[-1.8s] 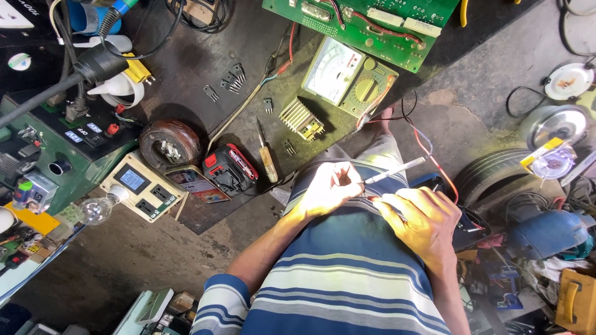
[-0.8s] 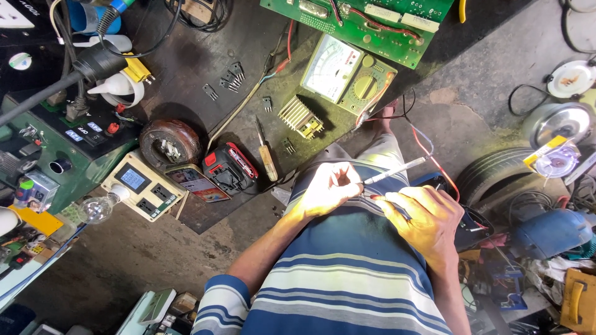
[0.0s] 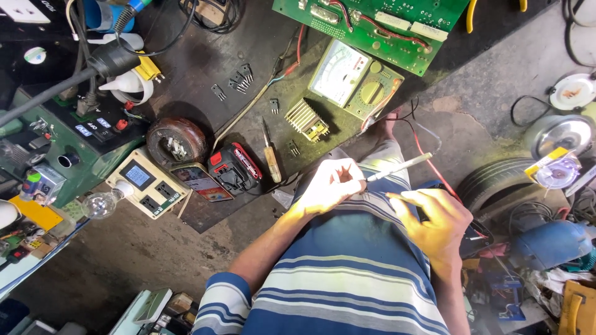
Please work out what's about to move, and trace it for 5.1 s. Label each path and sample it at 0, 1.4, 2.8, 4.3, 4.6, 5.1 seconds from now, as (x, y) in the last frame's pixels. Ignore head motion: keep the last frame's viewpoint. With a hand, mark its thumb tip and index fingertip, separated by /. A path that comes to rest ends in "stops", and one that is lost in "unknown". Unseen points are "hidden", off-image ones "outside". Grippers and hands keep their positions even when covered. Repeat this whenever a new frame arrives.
multimeter probe with black lead: (399, 167) (397, 182) (402, 191) (409, 190) (402, 171) (445, 213)
red multimeter probe: (408, 203) hidden (399, 164) (399, 169) (402, 162) (442, 180)
right hand: (393, 197)/(402, 197) (386, 183)/(387, 188) (394, 191)/(397, 189) (419, 183)/(417, 174) (410, 175)/(407, 168) (453, 214)/(449, 214)

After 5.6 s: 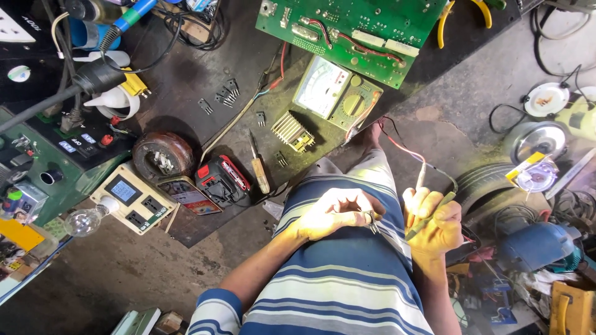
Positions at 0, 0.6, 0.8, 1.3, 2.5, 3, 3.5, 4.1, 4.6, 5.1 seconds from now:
multimeter probe with black lead: (430, 216) (409, 201) (408, 199) (402, 198) (343, 141) (383, 150) (390, 164) (389, 171) (388, 178) (386, 181)
red multimeter probe: (419, 186) (432, 183) (435, 183) (431, 182) hidden hidden (572, 309) (385, 217) stops
black three-legged transistor: (372, 224) (371, 212) (367, 211) (364, 206) (331, 173) (355, 175) (358, 185) (356, 195) stops
left hand: (372, 218)/(373, 217) (366, 216)/(369, 212) (364, 213)/(366, 209) (361, 211)/(364, 204) (322, 170)/(325, 169) (354, 176)/(352, 172) (359, 185)/(358, 184) (357, 192)/(355, 191) (354, 195)/(356, 193) (355, 196)/(355, 195)
right hand: (436, 222)/(437, 224) (406, 203)/(408, 201) (407, 199)/(408, 200) (402, 197)/(402, 199) unknown

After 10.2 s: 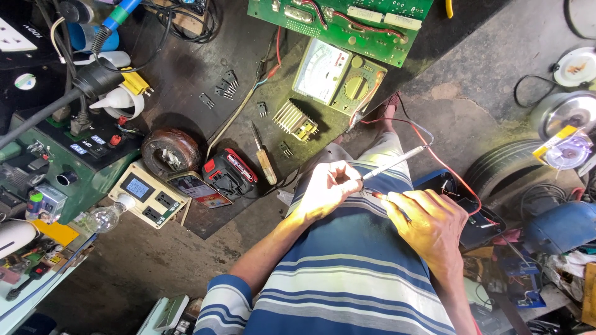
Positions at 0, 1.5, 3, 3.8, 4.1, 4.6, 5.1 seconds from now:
multimeter probe with black lead: (393, 163) (393, 164) (414, 156) (412, 157) (411, 158) (370, 162) (372, 182)
red multimeter probe: (391, 201) (389, 202) (441, 167) (442, 166) (436, 166) (382, 171) hidden
black three-legged transistor: (361, 185) (358, 185) (273, 152) stops
black three-legged transistor: (227, 87) (227, 87) (227, 87) (226, 85) (224, 90) (340, 158) (353, 152)
black three-legged transistor: (221, 92) (221, 92) (221, 92) hidden hidden (336, 160) (349, 155)
left hand: (363, 183)/(362, 181) (358, 186)/(358, 184) (226, 99)/(212, 85) (231, 91)/(219, 83) (231, 93)/(222, 91) (343, 168)/(338, 158) (346, 162)/(340, 141)
right hand: (385, 203)/(393, 195) (384, 191)/(388, 198) (423, 149)/(421, 154) (421, 149)/(418, 158) (420, 151)/(416, 157) (362, 165)/(362, 168) (372, 160)/(367, 171)

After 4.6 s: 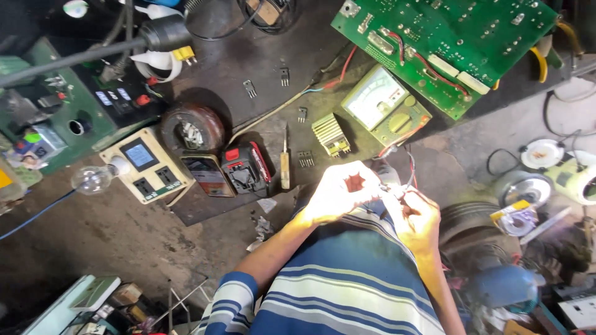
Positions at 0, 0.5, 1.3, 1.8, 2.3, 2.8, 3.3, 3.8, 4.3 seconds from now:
multimeter probe with black lead: (399, 195) (396, 214) (397, 214) (396, 211) (395, 210) (389, 198) (410, 197) (421, 195) (423, 198)
red multimeter probe: (408, 207) hidden hidden hidden hidden (416, 200) (439, 205) (470, 210) (463, 216)
black three-legged transistor: (383, 186) (390, 182) (397, 183) (397, 181) (396, 177) (330, 127) (270, 81) stops
black three-legged transistor: (377, 187) (383, 184) (390, 186) (389, 184) (388, 180) (382, 181) (376, 181) (370, 182) (370, 188)
left hand: (380, 196)/(377, 185) (380, 190)/(378, 169) (388, 194)/(387, 169) (391, 194)/(389, 169) (389, 190)/(388, 164) (343, 134)/(342, 127) (282, 115)/(275, 107) (369, 183)/(373, 172) (371, 190)/(373, 175)
right hand: (389, 195)/(389, 199) (402, 194)/(393, 202) (408, 197)/(399, 198) (406, 193)/(399, 191) (406, 191)/(399, 190) (394, 181)/(390, 199) (421, 185)/(416, 180) (444, 187)/(438, 185) (446, 191)/(436, 190)

